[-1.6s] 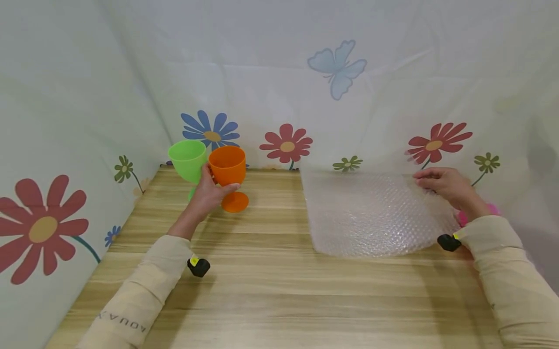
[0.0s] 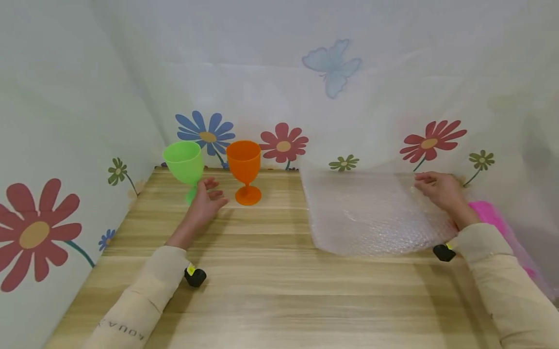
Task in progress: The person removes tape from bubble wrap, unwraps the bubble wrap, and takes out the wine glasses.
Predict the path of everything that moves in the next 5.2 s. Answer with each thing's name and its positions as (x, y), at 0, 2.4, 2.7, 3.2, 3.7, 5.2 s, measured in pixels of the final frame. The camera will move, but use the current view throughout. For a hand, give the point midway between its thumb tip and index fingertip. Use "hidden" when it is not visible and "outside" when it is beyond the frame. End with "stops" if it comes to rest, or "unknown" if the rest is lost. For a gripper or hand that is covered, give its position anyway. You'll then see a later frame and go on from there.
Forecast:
pink plastic goblet: (500, 229) hidden (502, 235) (503, 223) (474, 225) (342, 232)
clear bubble wrap sheet: (515, 244) hidden (502, 246) (495, 231) (460, 226) (342, 237)
left hand: (220, 186) (289, 229) (294, 231) (300, 233) (305, 237) (317, 244)

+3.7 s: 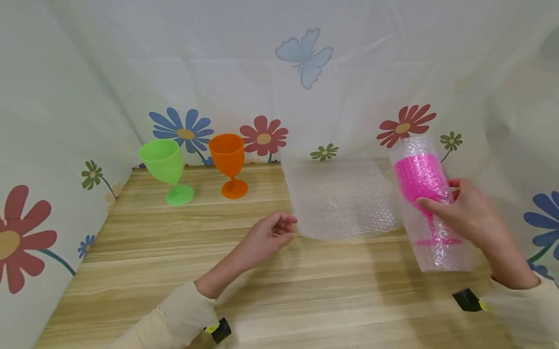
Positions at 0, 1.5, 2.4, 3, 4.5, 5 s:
pink plastic goblet: (425, 195) (319, 212) (276, 228) (259, 233) (256, 253) (257, 253)
clear bubble wrap sheet: (431, 205) (323, 224) (280, 240) (262, 244) (257, 265) (257, 265)
left hand: (289, 227) (300, 233) (273, 240) (257, 245) (247, 250) (246, 253)
right hand: (423, 192) (317, 207) (284, 216) (266, 240) (264, 253) (261, 254)

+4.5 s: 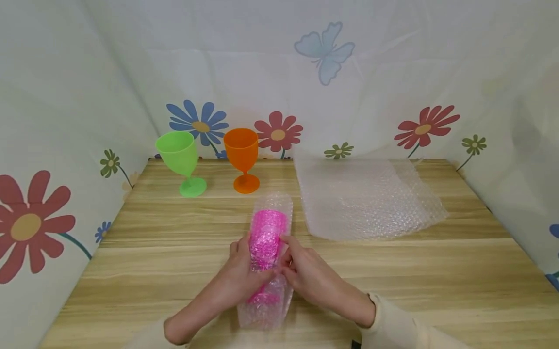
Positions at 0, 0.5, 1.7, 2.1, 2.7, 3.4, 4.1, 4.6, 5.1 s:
left hand: (258, 246) (257, 249) (256, 250) (257, 248) (255, 243) (264, 233) (271, 228) (269, 230) (270, 233)
right hand: (275, 251) (271, 251) (272, 240) (279, 242) (285, 241) (282, 237) (284, 237) (281, 237) (279, 237)

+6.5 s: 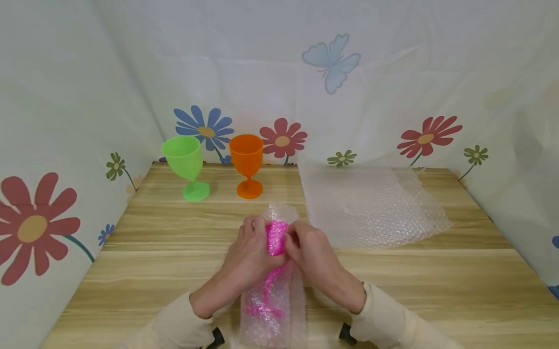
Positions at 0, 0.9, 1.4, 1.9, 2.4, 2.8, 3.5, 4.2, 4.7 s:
pink plastic goblet: (273, 260) (262, 256) (255, 255) (248, 253) (247, 253) (241, 253) (228, 251) (219, 250) (206, 252)
clear bubble wrap sheet: (275, 276) (268, 277) (265, 276) (261, 276) (260, 276) (259, 278) (252, 278) (248, 276) (244, 276)
left hand: (273, 241) (273, 241) (266, 241) (256, 236) (253, 239) (252, 235) (238, 237) (226, 236) (206, 240)
right hand: (282, 235) (292, 242) (284, 248) (283, 246) (284, 261) (287, 264) (288, 258) stops

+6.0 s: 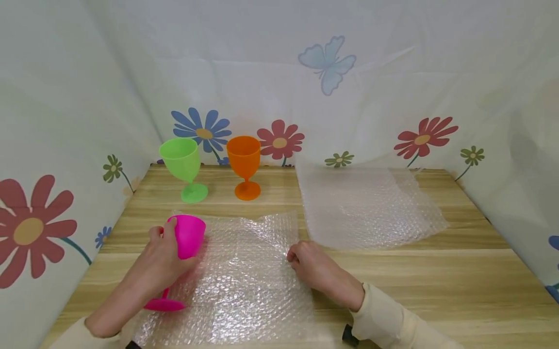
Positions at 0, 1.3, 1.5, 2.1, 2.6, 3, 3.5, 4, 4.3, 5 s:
pink plastic goblet: (183, 253) (169, 253) (169, 253) (172, 247) (174, 247) (172, 244) (172, 239) (174, 236) (170, 237) (168, 233)
left hand: (183, 236) (169, 239) (167, 237) (170, 230) (174, 230) (171, 226) (166, 222) stops
right hand: (285, 259) (287, 252) (287, 250) (290, 248) (289, 249) (288, 251) stops

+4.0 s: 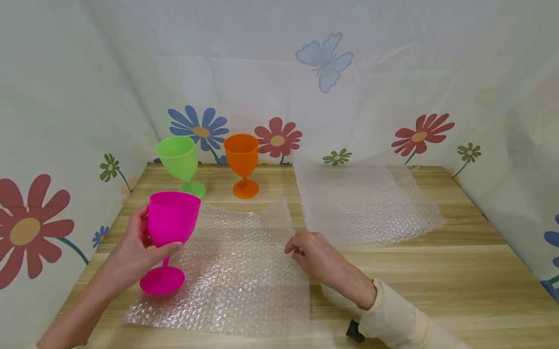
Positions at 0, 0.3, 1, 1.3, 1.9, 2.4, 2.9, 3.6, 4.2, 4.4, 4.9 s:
pink plastic goblet: (171, 235) (167, 235) (165, 231) (168, 223) (176, 212) (183, 204) (187, 199) (198, 190) (203, 186) (205, 185) (210, 183)
clear bubble wrap sheet: (228, 267) (227, 268) (228, 271) (234, 282) (246, 288) (258, 289) (269, 289) (288, 286) (304, 278) (308, 278) (317, 274)
left hand: (166, 219) (163, 222) (163, 221) (166, 214) (173, 202) (180, 196) (183, 190) (194, 182) (197, 180) (200, 179) (205, 179)
right hand: (284, 251) (285, 251) (283, 252) (288, 252) (297, 252) (306, 252) (314, 253) (334, 248) (354, 239) (357, 240) (369, 238)

